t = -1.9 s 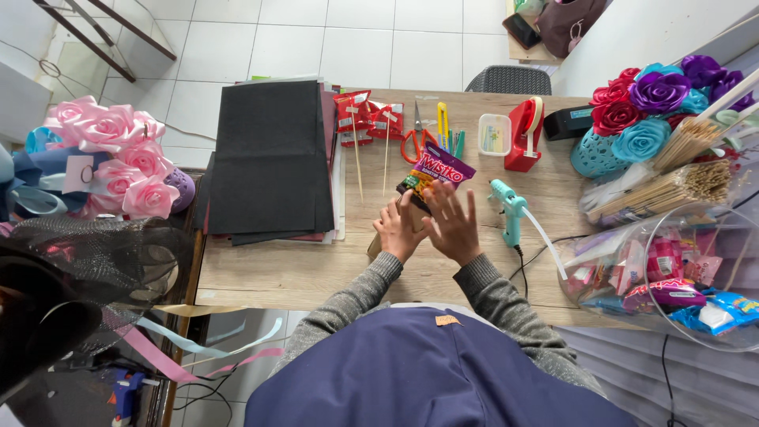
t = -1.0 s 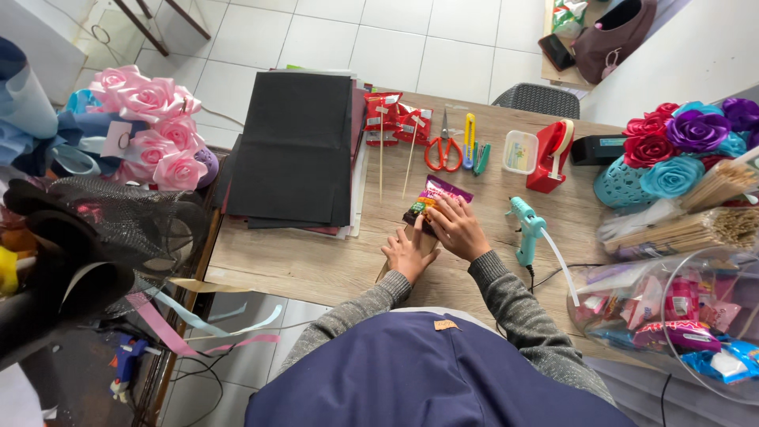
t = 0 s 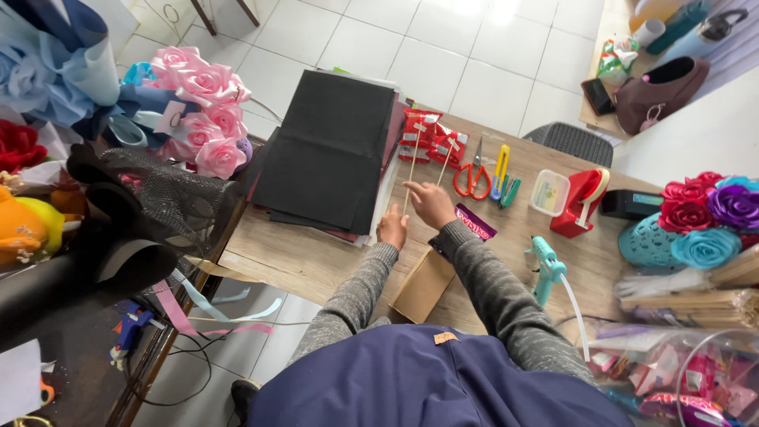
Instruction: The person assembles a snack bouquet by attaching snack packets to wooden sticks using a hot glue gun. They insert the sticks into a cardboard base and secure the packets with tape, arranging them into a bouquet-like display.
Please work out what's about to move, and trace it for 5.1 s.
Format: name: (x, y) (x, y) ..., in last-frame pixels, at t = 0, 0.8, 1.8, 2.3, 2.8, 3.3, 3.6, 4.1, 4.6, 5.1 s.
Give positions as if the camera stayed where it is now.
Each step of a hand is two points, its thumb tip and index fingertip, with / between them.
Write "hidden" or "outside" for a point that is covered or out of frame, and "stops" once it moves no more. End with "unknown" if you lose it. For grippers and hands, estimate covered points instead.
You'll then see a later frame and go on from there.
yellow and red Malkist packet on a stick: hidden (419, 125) (546, 187) (553, 198) (552, 206) (492, 223) (491, 231) (487, 229) (511, 223) (498, 234)
red Pillows packet on a stick: (420, 130) (465, 132) (459, 135) stops
left hand: (413, 216)/(402, 205) (405, 215)/(406, 210) (475, 274)/(472, 274) (472, 277)/(471, 275) (494, 265)/(479, 228) (494, 225)/(495, 222) (490, 230)/(490, 232) (495, 235)/(495, 230) (504, 229)/(508, 218) (488, 247)/(483, 215)
right hand: (408, 199)/(400, 186) (436, 196)/(443, 190) (535, 186)/(544, 188) (536, 196)/(548, 198) (531, 209)/(543, 206) (509, 212)/(494, 230) (496, 234)/(508, 229) (489, 238)/(496, 237) (501, 227)/(513, 223) (513, 235)/(555, 210)

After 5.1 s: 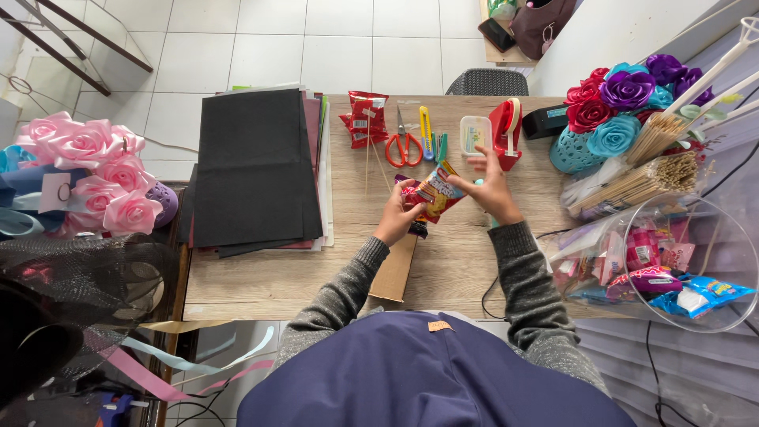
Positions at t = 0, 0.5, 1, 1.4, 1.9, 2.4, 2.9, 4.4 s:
cardboard base with purple Twistko packet: (398, 247) (398, 247) (398, 247) (398, 247) (398, 247) (398, 247) (389, 227) (422, 224)
yellow and red Malkist packet on a stick: (436, 192) (431, 208) (431, 202) (436, 197) (445, 180) (426, 158) (441, 150) (505, 95)
left hand: (432, 208)/(418, 180) (437, 232)/(429, 192) (433, 224)/(422, 192) (441, 220)/(420, 191) (425, 243)/(429, 236) (433, 222)/(433, 215) (422, 258)/(377, 231) (431, 240)/(421, 233)
right hand: (448, 188)/(478, 152) (437, 223)/(430, 194) (436, 242)/(445, 172) (432, 204)/(436, 191) (448, 172)/(457, 153) (420, 201)/(422, 199) (429, 191)/(429, 194) (469, 150)/(477, 155)

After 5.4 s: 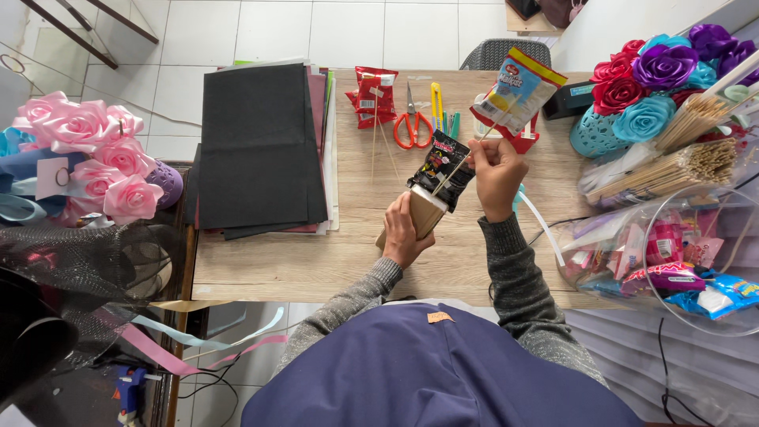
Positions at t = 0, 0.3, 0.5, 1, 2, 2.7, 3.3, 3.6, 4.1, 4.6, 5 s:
yellow and red Malkist packet on a stick: (517, 95) (513, 94) (510, 95) (503, 100) (486, 109) (477, 114) (475, 118) (471, 118) stops
right hand: (472, 146)/(478, 153) (471, 146)/(476, 153) (469, 147)/(475, 152) (465, 148)/(471, 152) (456, 155)/(461, 162) (447, 163)/(453, 169) stops

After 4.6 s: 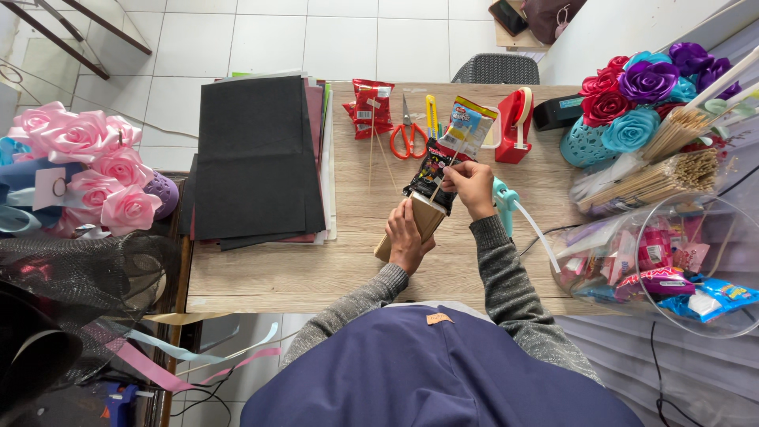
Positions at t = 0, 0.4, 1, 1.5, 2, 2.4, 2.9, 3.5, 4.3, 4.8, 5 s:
cardboard base with purple Twistko packet: (423, 217) (422, 213) (427, 205) (422, 223) (416, 233) (415, 227) (405, 232) (388, 237) (395, 237) (396, 245) (396, 245)
yellow and red Malkist packet on a stick: (467, 127) (465, 125) (465, 105) (420, 133) (422, 144) stops
red Pillows packet on a stick: (372, 103) (372, 103) (372, 103) (372, 103) (372, 103) (372, 103) (372, 93) (378, 93) (432, 79) (412, 99) (432, 122)
red Pillows packet on a stick: (362, 123) (362, 123) (362, 123) (362, 123) (362, 123) (362, 123) (362, 123) (362, 123) (410, 107) (345, 156) (345, 156)
left hand: (436, 242)/(410, 200) (435, 240)/(408, 197) (437, 215)/(420, 183) (411, 228)/(418, 214) (417, 222)/(416, 196) (429, 237)/(420, 201) (423, 256)/(414, 216) (418, 259)/(410, 225) (421, 252)/(403, 216) (417, 191)/(378, 156) (442, 198)/(428, 159)
right hand: (444, 171)/(446, 174) (441, 168)/(448, 175) (428, 211)/(435, 208) (398, 249)/(423, 222) (431, 237)/(435, 207) (425, 212)/(425, 190) (348, 113)/(369, 91) (367, 111)/(389, 87) (415, 94)/(436, 71) (412, 98)/(414, 101) (432, 121)/(431, 123)

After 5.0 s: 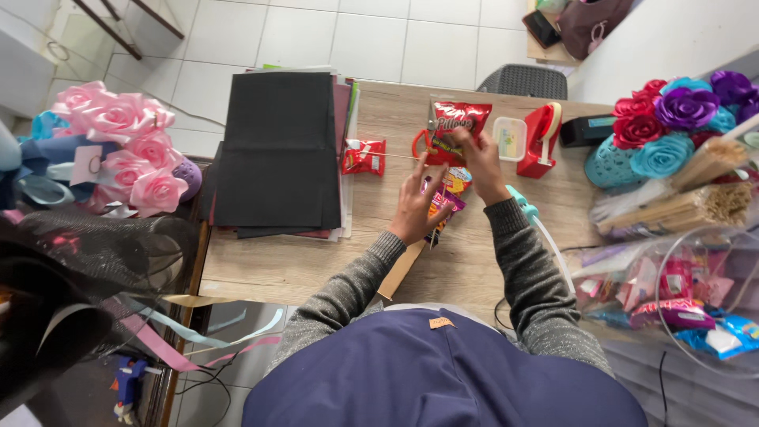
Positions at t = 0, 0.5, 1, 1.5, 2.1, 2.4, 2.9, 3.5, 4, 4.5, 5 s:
cardboard base with purple Twistko packet: (410, 251) (406, 241) (426, 239) (431, 237) (432, 234) (432, 229) (418, 221) (416, 225) (415, 228) (411, 228) (405, 230)
yellow and red Malkist packet on a stick: (457, 180) (458, 174) (459, 139) (460, 132) (460, 129) (465, 127) (469, 127) (458, 130) (464, 135) (461, 137) (463, 143)
red Pillows packet on a stick: (455, 130) (539, 184) (579, 179) (560, 157) (548, 147) (543, 139) (532, 136) (509, 153) (493, 164) (486, 169) (484, 178)
left hand: (458, 208)/(448, 168) (417, 272)/(416, 225) (433, 256)/(418, 212) (438, 259)/(422, 220) (439, 258)/(423, 220) (439, 252)/(423, 216) (431, 244)/(419, 215) (429, 247)/(417, 215) (430, 249)/(421, 219) (425, 247)/(416, 216) (415, 250)/(409, 215)
right hand: (456, 130)/(455, 132) (522, 189)/(538, 190) (564, 180)/(590, 179) (532, 165)/(561, 159) (519, 156)/(543, 149) (523, 146)/(544, 139) (522, 134)/(534, 127) (496, 153)/(507, 144) (476, 170)/(486, 162) (494, 153)/(492, 157) (480, 176)/(480, 161)

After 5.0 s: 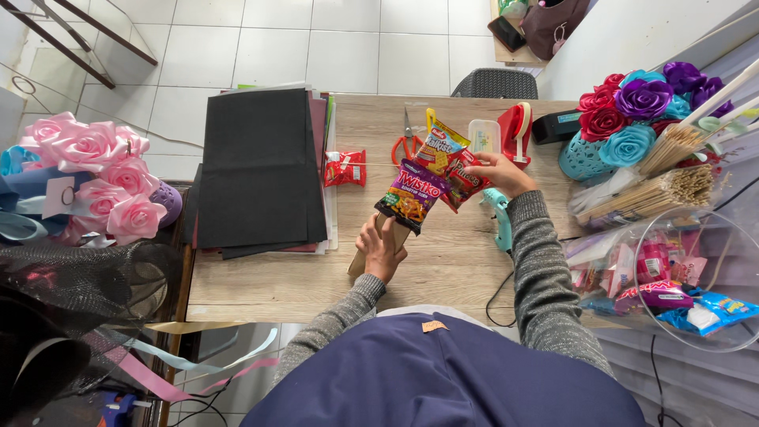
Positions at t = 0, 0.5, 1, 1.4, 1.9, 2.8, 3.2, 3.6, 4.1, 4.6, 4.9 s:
cardboard base with purple Twistko packet: (390, 235) (394, 229) (402, 231) (406, 220) (404, 228) (411, 238) (410, 238) (412, 240) (411, 240) (413, 235) (401, 222)
yellow and red Malkist packet on a stick: (440, 146) (417, 133) (424, 137) (445, 131) (433, 127) (450, 132) (456, 128) (460, 131) (455, 132) (452, 128) (440, 132)
red Pillows packet on a stick: (464, 178) (447, 157) (458, 155) (475, 149) (512, 99) (455, 85) (445, 89) (426, 102) (420, 117) (410, 128) (425, 120)
left hand: (403, 254)/(394, 220) (413, 250)/(387, 213) (418, 249)/(392, 214) (421, 241)/(399, 202) (398, 233)/(397, 201) (390, 241)/(403, 239) (391, 240)/(401, 239) (394, 243)/(406, 241) (394, 242)/(410, 236) (394, 235)/(409, 230) (402, 234)/(411, 212)
right hand: (459, 176)/(457, 161) (437, 194)/(435, 180) (425, 190)/(424, 198) (438, 181)/(435, 189) (473, 152)/(474, 162) (434, 146)/(437, 154) (426, 148)/(431, 155) (416, 159)/(419, 167) (408, 173)/(412, 181) (408, 183)/(410, 190) (443, 164)/(446, 175)

